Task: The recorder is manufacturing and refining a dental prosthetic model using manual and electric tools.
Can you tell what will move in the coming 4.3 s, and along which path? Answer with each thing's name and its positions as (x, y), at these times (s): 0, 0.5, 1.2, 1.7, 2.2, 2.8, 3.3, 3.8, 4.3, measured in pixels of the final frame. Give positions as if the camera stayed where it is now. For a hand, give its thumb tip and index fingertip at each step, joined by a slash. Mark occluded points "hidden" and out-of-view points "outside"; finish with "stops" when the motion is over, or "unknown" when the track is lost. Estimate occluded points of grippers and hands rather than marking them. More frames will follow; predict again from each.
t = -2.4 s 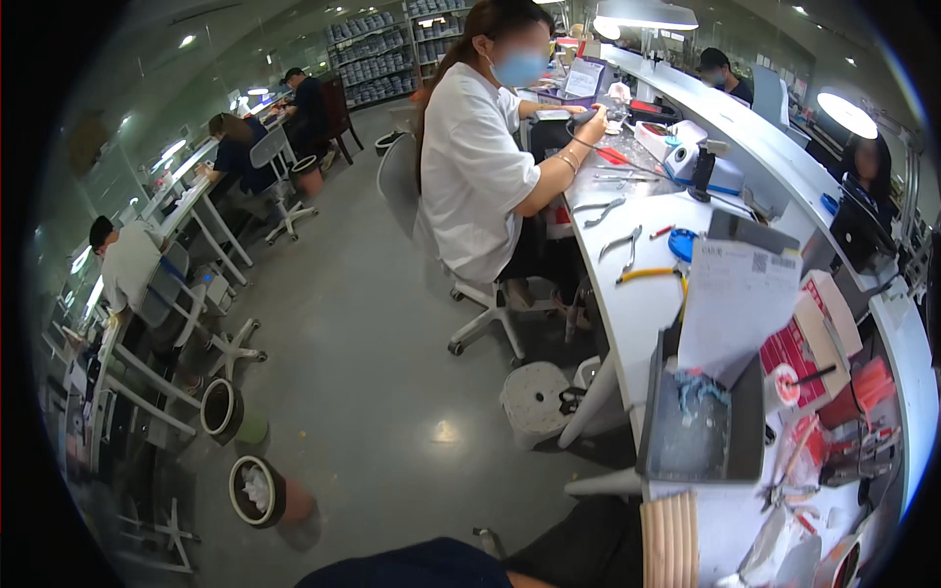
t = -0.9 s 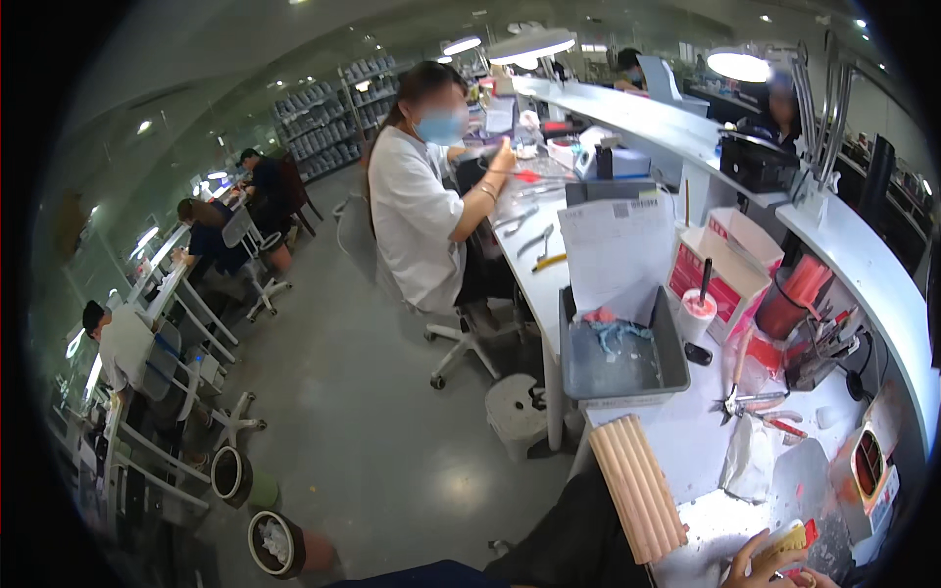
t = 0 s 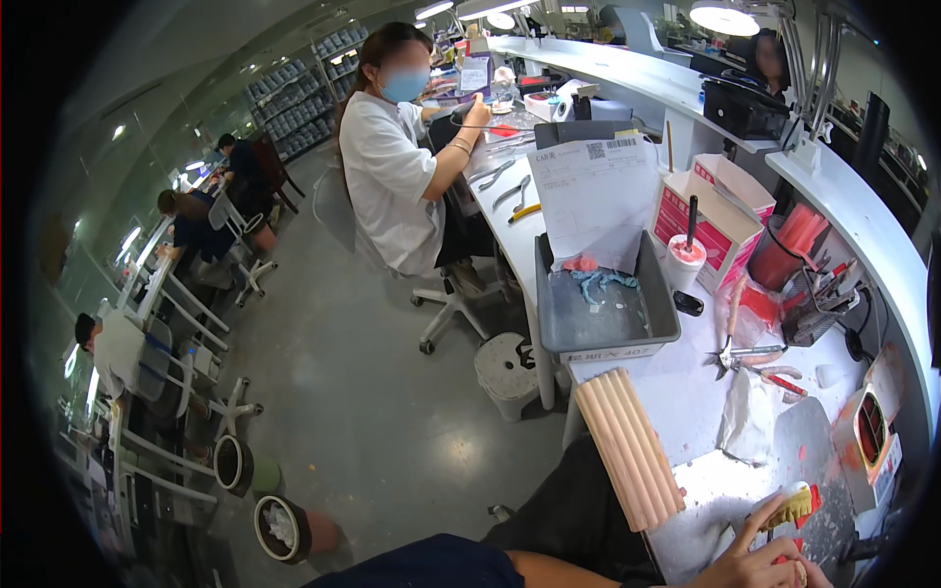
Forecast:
dark corded rotary grinding handpiece: hidden hidden hidden hidden hidden hidden (861, 528) (854, 542) (850, 547)
small white denture tooth: hidden hidden hidden hidden (885, 495) hidden (869, 524) (860, 545) hidden
left hand: outside outside (807, 541)/(820, 532) unknown

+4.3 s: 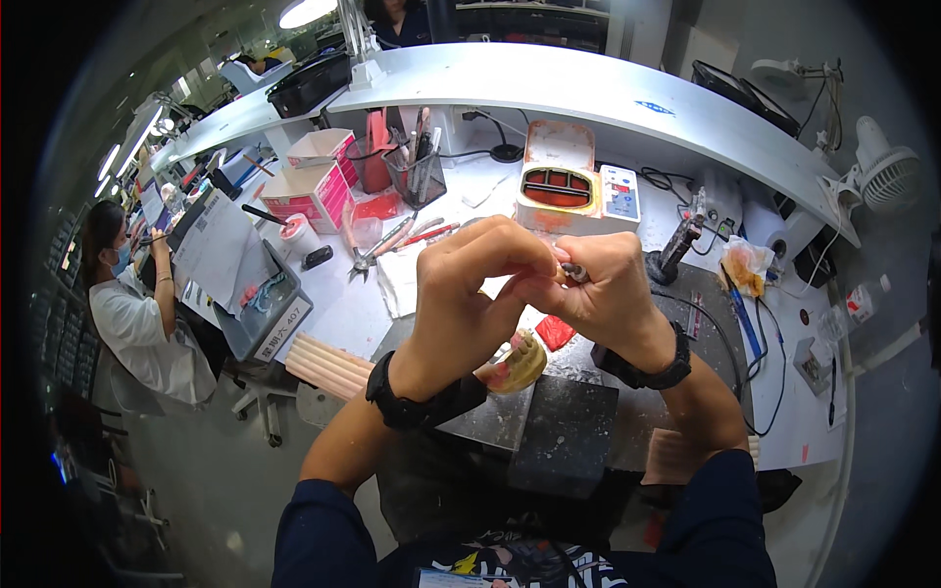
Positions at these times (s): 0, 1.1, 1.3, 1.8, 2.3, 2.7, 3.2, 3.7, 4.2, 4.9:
hinged articulator with yellow dental casts: (509, 362) (509, 362) (509, 362) (509, 362) (509, 362) (509, 362) (509, 362) (509, 362) (509, 362) (498, 334)
dark corded rotary grinding handpiece: (575, 273) (568, 290) (575, 301) (545, 279) (532, 281) hidden hidden hidden hidden (786, 370)
small white denture tooth: (560, 273) (536, 265) (534, 262) (530, 254) hidden hidden hidden hidden hidden (512, 341)
left hand: (535, 273)/(544, 263) (535, 281)/(532, 264) (531, 277)/(536, 260) (532, 268)/(517, 254) (530, 277)/(525, 258) (460, 307)/(453, 308) (429, 339)/(436, 335) (448, 346)/(443, 344) (454, 358)/(452, 349) (504, 346)/(501, 338)
right hand: (507, 297)/(557, 280) (535, 285)/(558, 278) (556, 280)/(560, 278) (504, 280)/(526, 269) (499, 292)/(537, 287) (785, 271)/(803, 284) (817, 353)/(817, 307) (802, 352)/(807, 316) (621, 367)/(596, 310) (536, 358)/(516, 286)

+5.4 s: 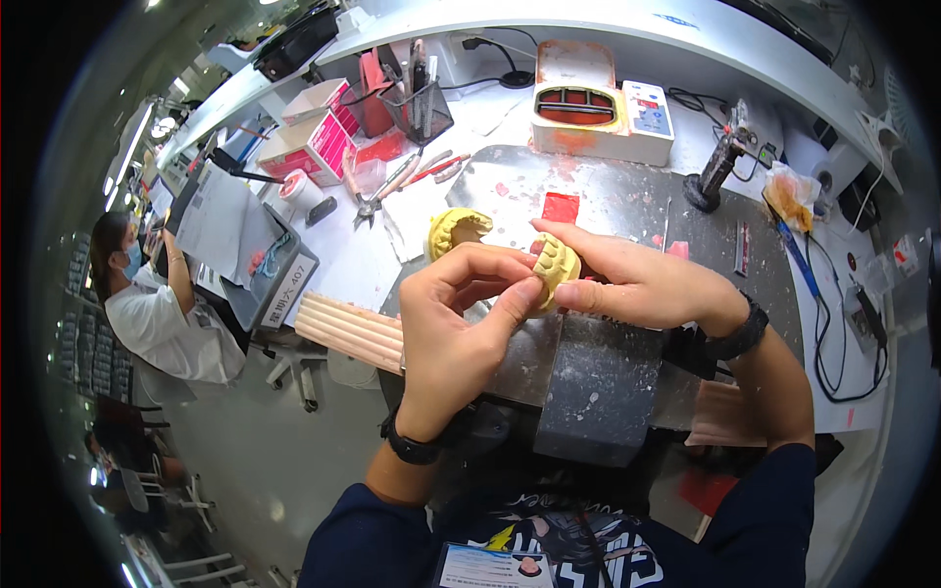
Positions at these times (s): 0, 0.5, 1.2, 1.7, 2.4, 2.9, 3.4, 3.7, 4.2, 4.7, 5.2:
hinged articulator with yellow dental casts: (518, 257) (514, 256) (511, 256) (491, 250) (493, 256) (500, 246) (490, 282) (490, 277) (496, 273) (490, 271) (501, 251)
left hand: (530, 284)/(525, 276) (520, 290)/(510, 266) (523, 284)/(516, 267) (488, 317)/(455, 191) (472, 294)/(468, 218) (466, 232)/(482, 212) (503, 242)/(501, 227) (505, 238)/(501, 223) (506, 235)/(499, 224) (514, 294)/(513, 201) (476, 298)/(491, 222)
right hand: (555, 300)/(539, 229) (542, 300)/(529, 226) (541, 297)/(532, 218) (518, 243)/(502, 175) (501, 247)/(471, 213) (488, 210)/(460, 221) (525, 213)/(500, 223) (536, 202)/(514, 222) (535, 206)/(516, 219) (529, 221)/(496, 217) (517, 248)/(487, 215)

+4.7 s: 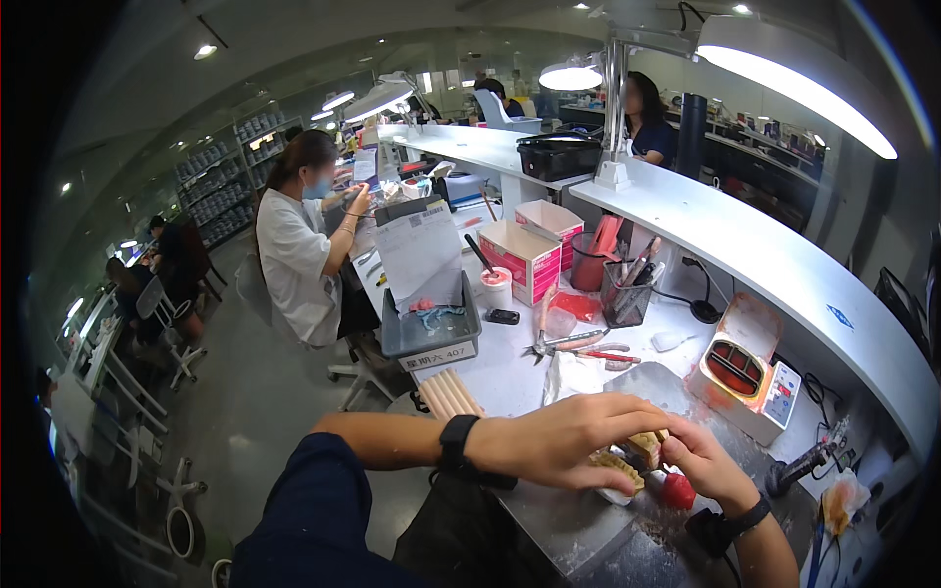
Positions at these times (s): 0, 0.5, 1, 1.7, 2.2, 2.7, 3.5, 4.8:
left hand: (627, 487)/(670, 428) (598, 472)/(647, 432) (607, 464)/(638, 461) (607, 460)/(637, 457) (611, 461)/(636, 457) (606, 460)/(641, 454) (626, 458)/(666, 426) (671, 412)/(687, 399)
right hand: (663, 440)/(639, 421) (646, 456)/(640, 420) (641, 462)/(635, 428) (639, 457)/(636, 431) (639, 460)/(636, 426) (640, 459)/(636, 428) (650, 411)/(623, 404) (678, 377)/(639, 392)

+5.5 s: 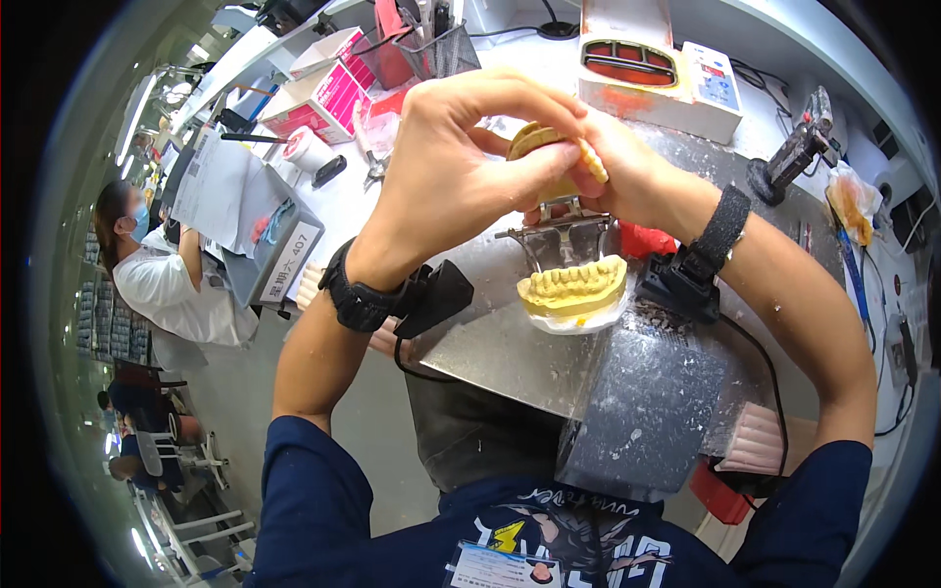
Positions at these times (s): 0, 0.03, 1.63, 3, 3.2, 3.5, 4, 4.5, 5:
hinged articulator with yellow dental casts: (566, 235) (566, 233) (576, 215) (560, 273) (570, 267) (564, 269) (601, 264) (596, 261) (567, 260)
blue electric wax knife: (850, 268) (850, 268) (850, 268) (850, 268) (850, 268) (850, 268) (850, 268) (859, 256) (839, 119)
left hand: (565, 162)/(582, 118) (559, 162)/(569, 91) (557, 174)/(562, 103) (525, 329)/(554, 282) (540, 324)/(569, 276) (534, 325)/(562, 280) (548, 273)/(587, 250) (556, 262)/(579, 247) (529, 286)/(623, 210)
right hand: (547, 91)/(506, 150) (551, 92)/(510, 150) (580, 84)/(535, 123) unknown

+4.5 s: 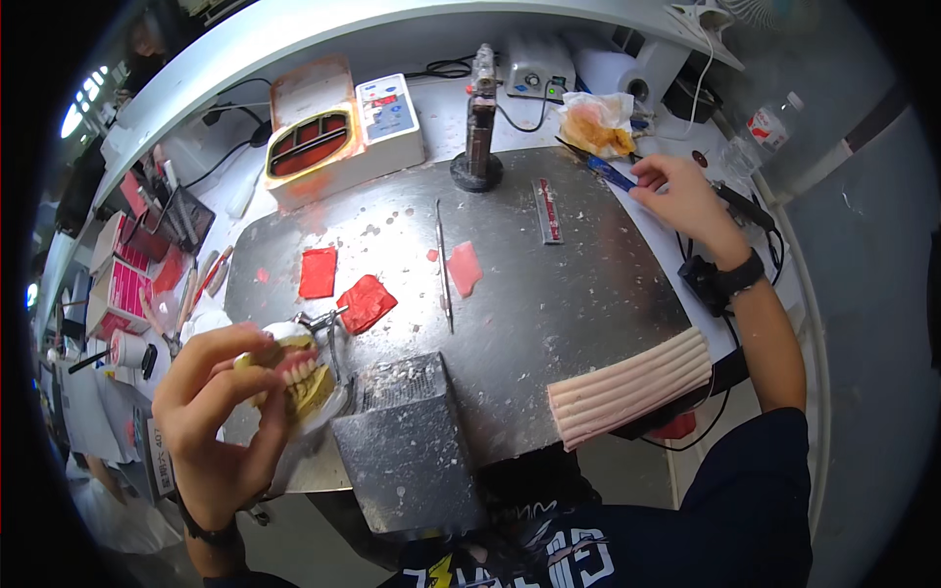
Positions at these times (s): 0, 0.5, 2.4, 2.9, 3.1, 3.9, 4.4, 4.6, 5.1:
hinged articulator with yellow dental casts: (294, 375) (279, 385) (231, 388) (239, 382) (237, 385) (238, 385) (241, 383) (241, 382) (246, 402)
blue electric wax knife: (612, 173) (389, 106) hidden (264, 171) (281, 160) (126, 458) (131, 443) (137, 444) (210, 244)
left hand: (271, 391)/(268, 378) (244, 430)/(317, 307) (281, 443)/(197, 352) (285, 437)/(203, 351) (282, 434)/(201, 350) (285, 434)/(202, 350) (288, 434)/(204, 348) (283, 429)/(201, 345) (147, 363)/(211, 317)
right hand: (634, 191)/(635, 175) (523, 108)/(494, 77) unknown

